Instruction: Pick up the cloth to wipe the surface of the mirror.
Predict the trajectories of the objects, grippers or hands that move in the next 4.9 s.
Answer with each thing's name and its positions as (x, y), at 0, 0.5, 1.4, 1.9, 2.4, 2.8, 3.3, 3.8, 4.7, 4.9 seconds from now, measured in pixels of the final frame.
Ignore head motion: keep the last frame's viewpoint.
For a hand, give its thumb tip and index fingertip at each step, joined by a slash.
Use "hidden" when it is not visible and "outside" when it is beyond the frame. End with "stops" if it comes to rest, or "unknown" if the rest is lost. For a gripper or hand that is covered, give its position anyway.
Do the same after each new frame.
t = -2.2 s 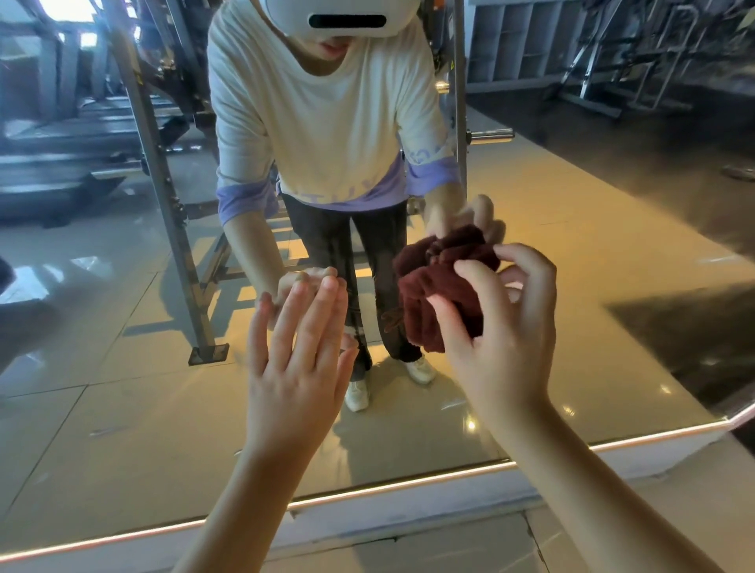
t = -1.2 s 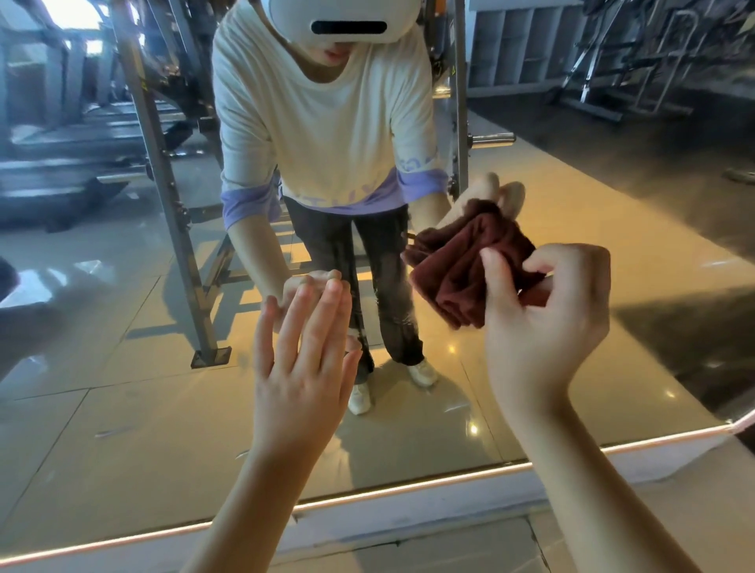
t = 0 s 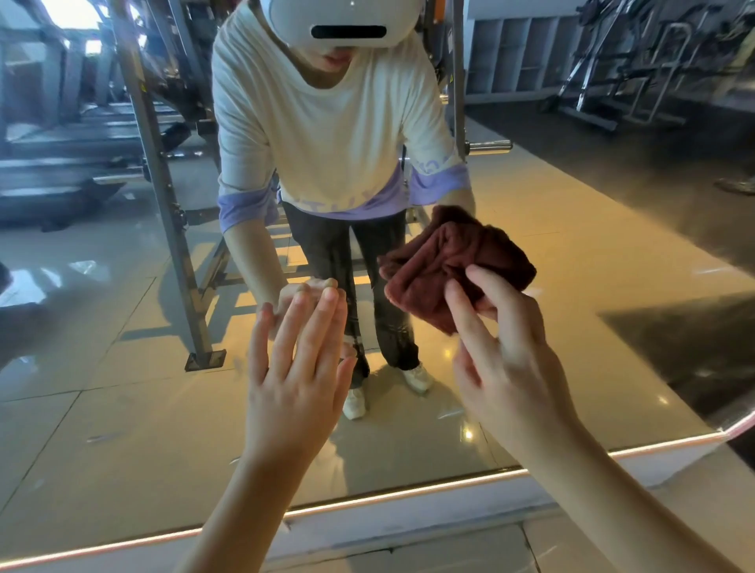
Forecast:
dark red cloth: (454, 269) (430, 284) (436, 282) (460, 272) (463, 279) (427, 291) (469, 311) (472, 349) (497, 366) (459, 383)
left hand: (338, 340)/(326, 292) (338, 339)/(328, 292) (336, 340)/(326, 294) (342, 342)/(326, 293) (343, 338)/(329, 295) (344, 338)/(329, 292) (336, 337)/(331, 299) (338, 358)/(352, 323) (346, 365)/(357, 332) (349, 365)/(357, 333)
right hand: (467, 323)/(453, 280) (438, 299)/(448, 283) (443, 307)/(448, 286) (472, 298)/(482, 289) (460, 300)/(485, 270) (426, 312)/(443, 278) (466, 329)/(486, 301) (460, 365)/(486, 345) (486, 380)/(509, 360) (459, 399)/(476, 376)

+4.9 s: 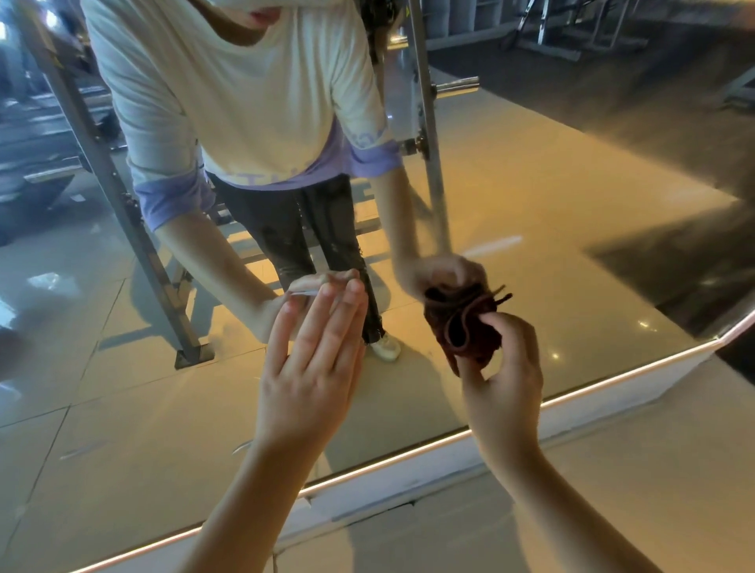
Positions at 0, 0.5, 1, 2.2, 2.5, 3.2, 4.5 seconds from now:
dark red cloth: (467, 328) (501, 332) (457, 344) (462, 321) (449, 296) (415, 248) (324, 309)
left hand: (345, 328)/(349, 287) (346, 329)/(353, 288) (344, 331)/(350, 290) (312, 329)/(323, 282) (297, 330)/(306, 282) (272, 324)/(237, 270) (228, 339)/(182, 283)
right hand: (469, 345)/(485, 318) (482, 349)/(510, 328) (447, 357)/(479, 340) (441, 329)/(483, 311) (428, 311)/(468, 287) (406, 272)/(431, 239) (340, 320)/(326, 288)

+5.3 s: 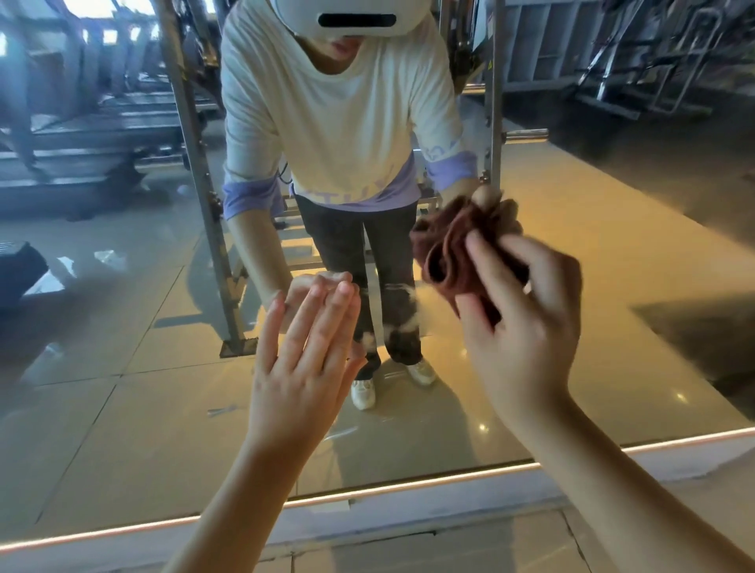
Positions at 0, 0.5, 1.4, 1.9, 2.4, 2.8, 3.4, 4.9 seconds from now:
dark red cloth: (466, 254) (410, 279) (483, 307) (464, 332) (450, 336) (484, 306) (476, 298) (462, 270)
left hand: (351, 335)/(340, 285) (341, 340)/(321, 290) (357, 345)/(323, 297) (338, 345)/(325, 298) (335, 343)/(324, 299) (329, 345)/(323, 299) (334, 347)/(324, 297) (319, 333)/(322, 285)
right hand: (483, 268)/(479, 233) (437, 288)/(418, 255) (491, 327)/(503, 293) (442, 343)/(484, 319) (460, 333)/(463, 298) (499, 305)/(532, 296) (448, 313)/(517, 290) (469, 290)/(481, 268)

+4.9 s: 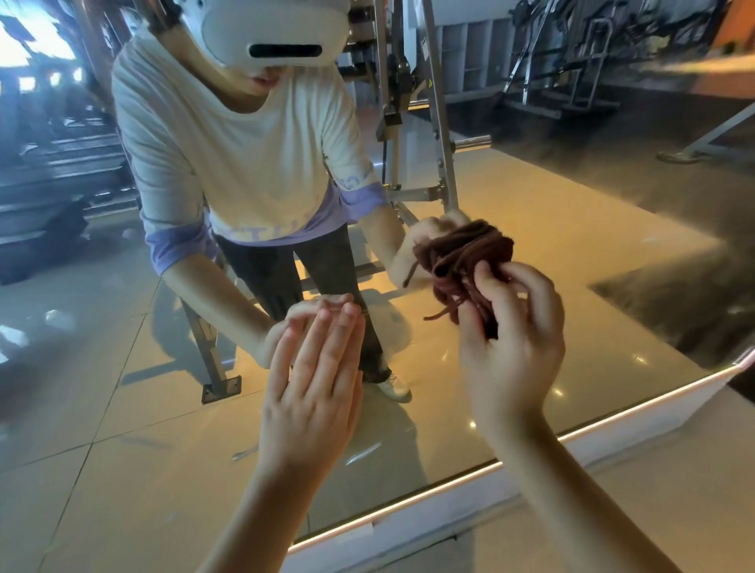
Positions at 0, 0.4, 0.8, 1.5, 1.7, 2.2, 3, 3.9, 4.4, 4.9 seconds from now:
dark red cloth: (472, 274) (472, 271) (507, 264) (498, 254) (410, 250) (496, 236) (431, 315) (499, 320) (451, 357) (500, 357)
left hand: (342, 355)/(344, 308) (339, 355)/(345, 309) (339, 358)/(345, 307) (331, 353)/(335, 309) (332, 355)/(335, 310) (336, 353)/(337, 309) (343, 354)/(337, 310) (342, 371)/(352, 332) (360, 388)/(377, 348) (373, 396)/(392, 358)
right hand: (481, 292)/(488, 270) (470, 287)/(483, 260) (483, 276)/(513, 256) (484, 269)/(510, 242) (422, 268)/(426, 241) (489, 264)/(505, 238) (437, 336)/(445, 323) (488, 337)/(506, 326) (452, 375)/(465, 355) (497, 380)/(513, 355)

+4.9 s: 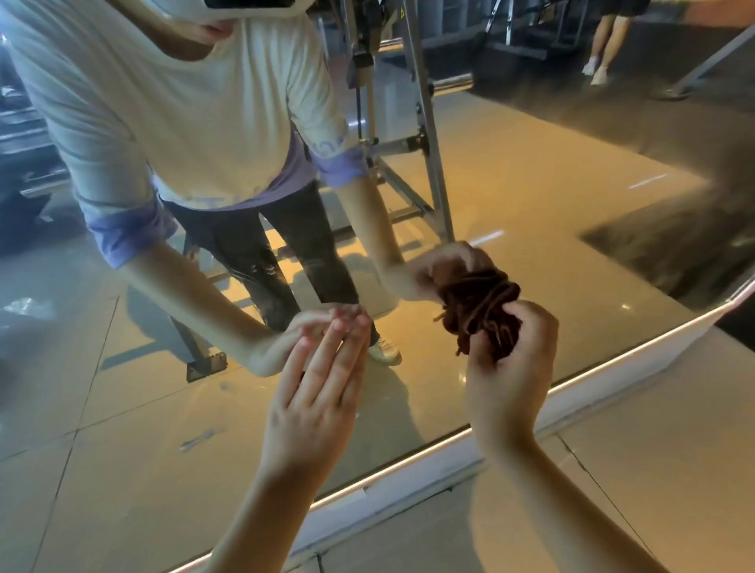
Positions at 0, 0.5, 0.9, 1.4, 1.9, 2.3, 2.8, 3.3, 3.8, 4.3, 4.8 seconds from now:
dark red cloth: (484, 310) (461, 337) (483, 332) (537, 325) (518, 340) (549, 333) (489, 366) (468, 356) (438, 380) (419, 380) (412, 391)
left hand: (341, 364)/(355, 320) (346, 363)/(357, 320) (345, 367)/(368, 331) (350, 372)/(372, 332) (379, 369)/(402, 335) (390, 373)/(412, 339) (389, 374)/(412, 342) (358, 375)/(386, 344) (343, 382)/(364, 351) (336, 389)/(356, 357) (318, 394)/(341, 364)
right hand: (482, 336)/(499, 306) (463, 362)/(475, 333) (489, 352)/(500, 323) (530, 336)/(553, 321) (518, 341)/(540, 338) (548, 337)/(568, 330) (487, 370)/(505, 363) (465, 365)/(485, 354) (437, 396)/(449, 380) (420, 390)/(437, 383) (406, 400)/(427, 393)

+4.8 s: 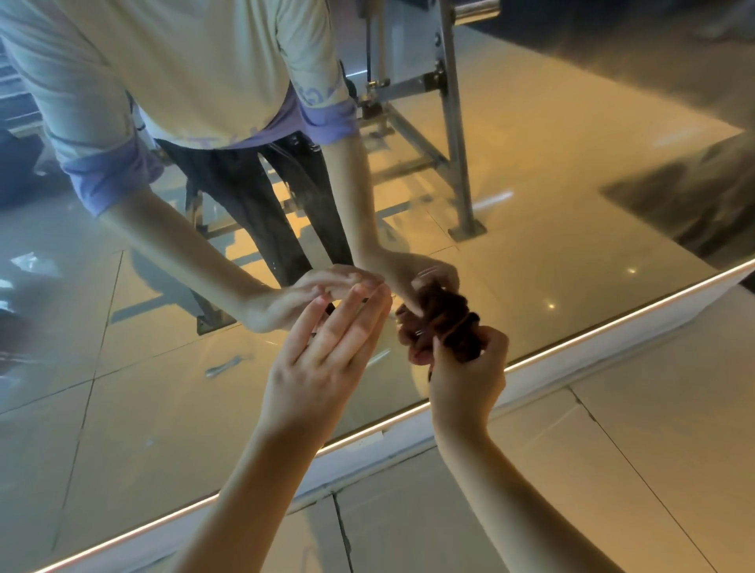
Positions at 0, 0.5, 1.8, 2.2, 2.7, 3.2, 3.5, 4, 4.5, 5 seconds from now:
dark red cloth: (448, 326) (418, 328) (409, 286) (409, 284) (462, 243) (465, 251) (462, 217) (399, 217) (421, 157) (366, 203)
left hand: (352, 323)/(379, 289) (327, 325)/(352, 288) (318, 303)/(331, 257) (320, 291)/(321, 241) (318, 294)/(321, 242) (310, 292)/(304, 228) (309, 285)/(295, 223) (296, 285)/(279, 216) (295, 283)/(269, 210) (279, 284)/(232, 213)
right hand: (440, 336)/(466, 328) (416, 334)/(438, 326) (423, 310)/(432, 275) (414, 307)/(432, 270) (459, 272)/(489, 230) (454, 277)/(486, 238) (459, 247)/(491, 202) (426, 241)/(422, 201) (459, 180)/(454, 144) (370, 207)/(350, 205)

